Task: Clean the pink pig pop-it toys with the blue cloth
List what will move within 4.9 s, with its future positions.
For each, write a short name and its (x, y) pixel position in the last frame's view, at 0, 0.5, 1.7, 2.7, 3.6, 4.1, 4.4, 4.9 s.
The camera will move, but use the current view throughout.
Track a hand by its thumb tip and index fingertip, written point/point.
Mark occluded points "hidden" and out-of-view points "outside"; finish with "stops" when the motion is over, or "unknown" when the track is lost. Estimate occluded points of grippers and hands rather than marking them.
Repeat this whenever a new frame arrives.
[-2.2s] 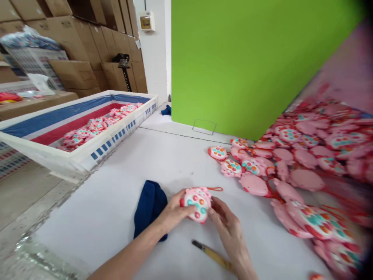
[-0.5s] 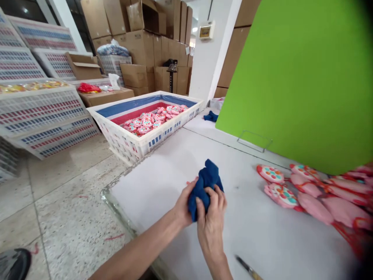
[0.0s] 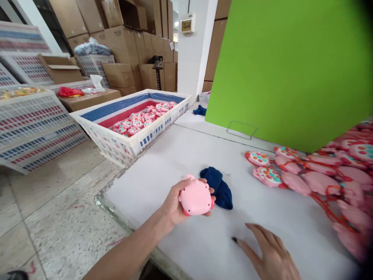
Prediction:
pink pig pop-it toy: (196, 198) (224, 204) (243, 199) (212, 176) hidden hidden hidden hidden
pink pig pop-it toy: outside outside outside outside (250, 202) (240, 215) (238, 214) (196, 146)
left hand: (191, 180)/(205, 183) (223, 183)/(233, 195) (244, 196)/(237, 188) (220, 183)/(210, 170) (261, 203)/(254, 197) (252, 210)/(249, 200) (254, 220)/(245, 196) (194, 146)/(192, 143)
right hand: (238, 235)/(240, 221) (233, 223)/(234, 206) (253, 201)/(245, 192) (326, 236)/(322, 230) (252, 205)/(270, 191) (260, 207)/(251, 198) (254, 206)/(246, 200) (316, 231)/(318, 221)

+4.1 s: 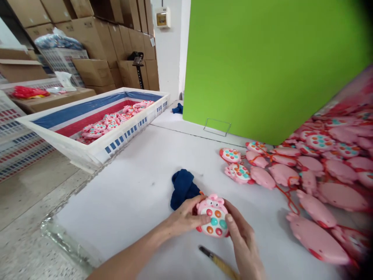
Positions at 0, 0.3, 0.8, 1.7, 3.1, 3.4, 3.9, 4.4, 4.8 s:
pink pig pop-it toy: (213, 217) (211, 216) (160, 151) hidden hidden hidden hidden hidden hidden
pink pig pop-it toy: (318, 240) (318, 240) (318, 240) (211, 201) (210, 216) (209, 214) (177, 179) hidden hidden
pink pig pop-it toy: outside outside outside outside outside outside outside (284, 244) (214, 205)
left hand: (214, 218)/(215, 205) (217, 228)/(213, 200) (156, 150)/(156, 147) (214, 212)/(211, 195) (214, 232)/(208, 196) (210, 210)/(207, 195) (178, 172)/(176, 168) (186, 186)/(185, 186) (207, 197)/(212, 193)
right hand: (225, 212)/(220, 201) (219, 211)/(214, 203) (277, 229)/(280, 217) (220, 209)/(215, 198) (218, 211)/(212, 203) (222, 212)/(214, 199) (274, 246)/(274, 229) unknown

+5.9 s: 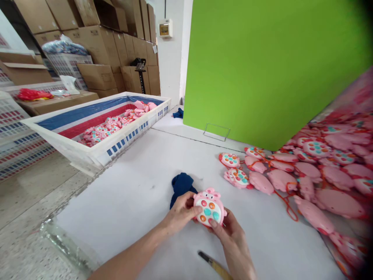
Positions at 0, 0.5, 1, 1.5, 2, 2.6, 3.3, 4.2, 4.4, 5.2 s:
pink pig pop-it toy: (350, 251) (350, 251) (342, 246) (250, 227) (214, 228) (211, 221) hidden hidden hidden hidden
pink pig pop-it toy: (261, 182) (261, 182) (261, 182) (261, 182) (261, 182) (261, 182) (259, 181) (210, 218) (210, 216) (207, 211)
left hand: (204, 208)/(201, 202) (204, 213)/(200, 201) (152, 152)/(155, 150) (235, 223)/(232, 211) (216, 217)/(216, 212) (217, 228)/(209, 205) (139, 140)/(137, 141) (213, 217)/(208, 210) (211, 212)/(206, 209) (212, 224)/(205, 201)
right hand: (214, 216)/(213, 206) (231, 215)/(224, 206) (350, 227)/(357, 238) (271, 223)/(268, 222) (224, 219)/(219, 213) (231, 216)/(219, 209) (264, 188)/(264, 176) (217, 211)/(212, 204) (223, 210)/(215, 202) (226, 210)/(216, 204)

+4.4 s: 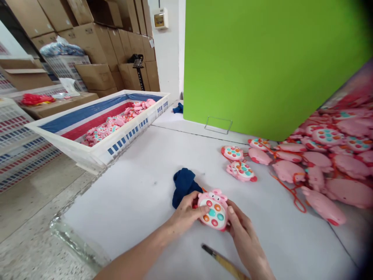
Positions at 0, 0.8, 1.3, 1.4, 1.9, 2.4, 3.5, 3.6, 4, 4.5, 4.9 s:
pink pig pop-it toy: (241, 170) (241, 170) (237, 168) (235, 168) (205, 200) (203, 202) (204, 203) (204, 204) (203, 202) (143, 139) hidden
left hand: (213, 207)/(208, 203) (215, 218)/(208, 196) (157, 157)/(159, 154) (178, 175)/(178, 172) (197, 183)/(201, 188) (207, 209)/(204, 186) (208, 220)/(204, 190) (208, 218)/(203, 189) (201, 198)/(201, 187) (138, 138)/(144, 139) (149, 168)/(150, 168)
right hand: (225, 204)/(218, 197) (229, 205)/(219, 198) (232, 173)/(246, 159) (232, 173)/(241, 160) (219, 200)/(219, 189) (215, 204)/(213, 195) (230, 200)/(221, 197) (228, 200)/(219, 196) (229, 206)/(221, 203) unknown

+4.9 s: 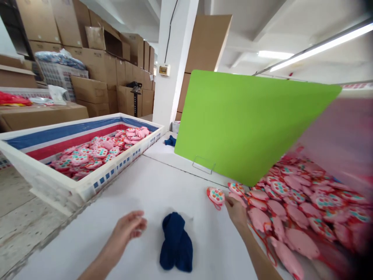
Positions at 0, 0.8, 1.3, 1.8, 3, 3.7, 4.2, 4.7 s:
blue cloth: (176, 243) (176, 243) (176, 243) (176, 243) (176, 243) (176, 243) (214, 249) (228, 258)
pink pig pop-it toy: (216, 195) (214, 257) (210, 277) outside hidden hidden hidden hidden
pink pig pop-it toy: (287, 258) (287, 258) (287, 258) (287, 258) (281, 253) (187, 228) (192, 237) (188, 239)
left hand: (144, 215)/(144, 213) (212, 239)/(214, 239) outside/(213, 258) outside/(227, 276) (186, 223)/(185, 219) (180, 236)/(185, 226) (182, 244)/(184, 233) (180, 243)/(190, 232)
right hand: (223, 199)/(224, 198) (224, 249)/(227, 237) outside/(227, 270) outside (283, 259)/(281, 249) (187, 254)/(192, 232) (213, 244)/(214, 235) (233, 266)/(231, 255)

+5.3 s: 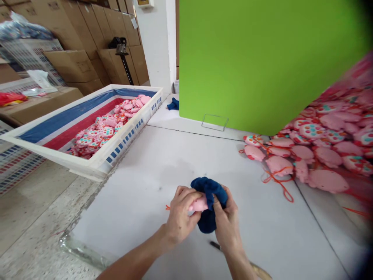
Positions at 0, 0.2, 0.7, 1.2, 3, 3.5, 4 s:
blue cloth: (210, 201) (211, 200) (216, 189) stops
pink pig pop-it toy: (198, 205) (196, 203) (204, 211) (217, 203) (84, 111) hidden hidden
pink pig pop-it toy: (254, 152) (254, 152) (254, 152) (254, 152) (254, 152) (252, 152) (238, 174)
left hand: (196, 207)/(205, 198) (193, 207)/(201, 199) (205, 199)/(205, 196) (201, 200)/(199, 200) (129, 139)/(132, 137) unknown
right hand: (212, 192)/(211, 187) (214, 189)/(214, 184) (226, 208)/(216, 200) (223, 209)/(222, 202) (265, 207)/(260, 200) (255, 159)/(254, 149) (247, 179)/(245, 169)

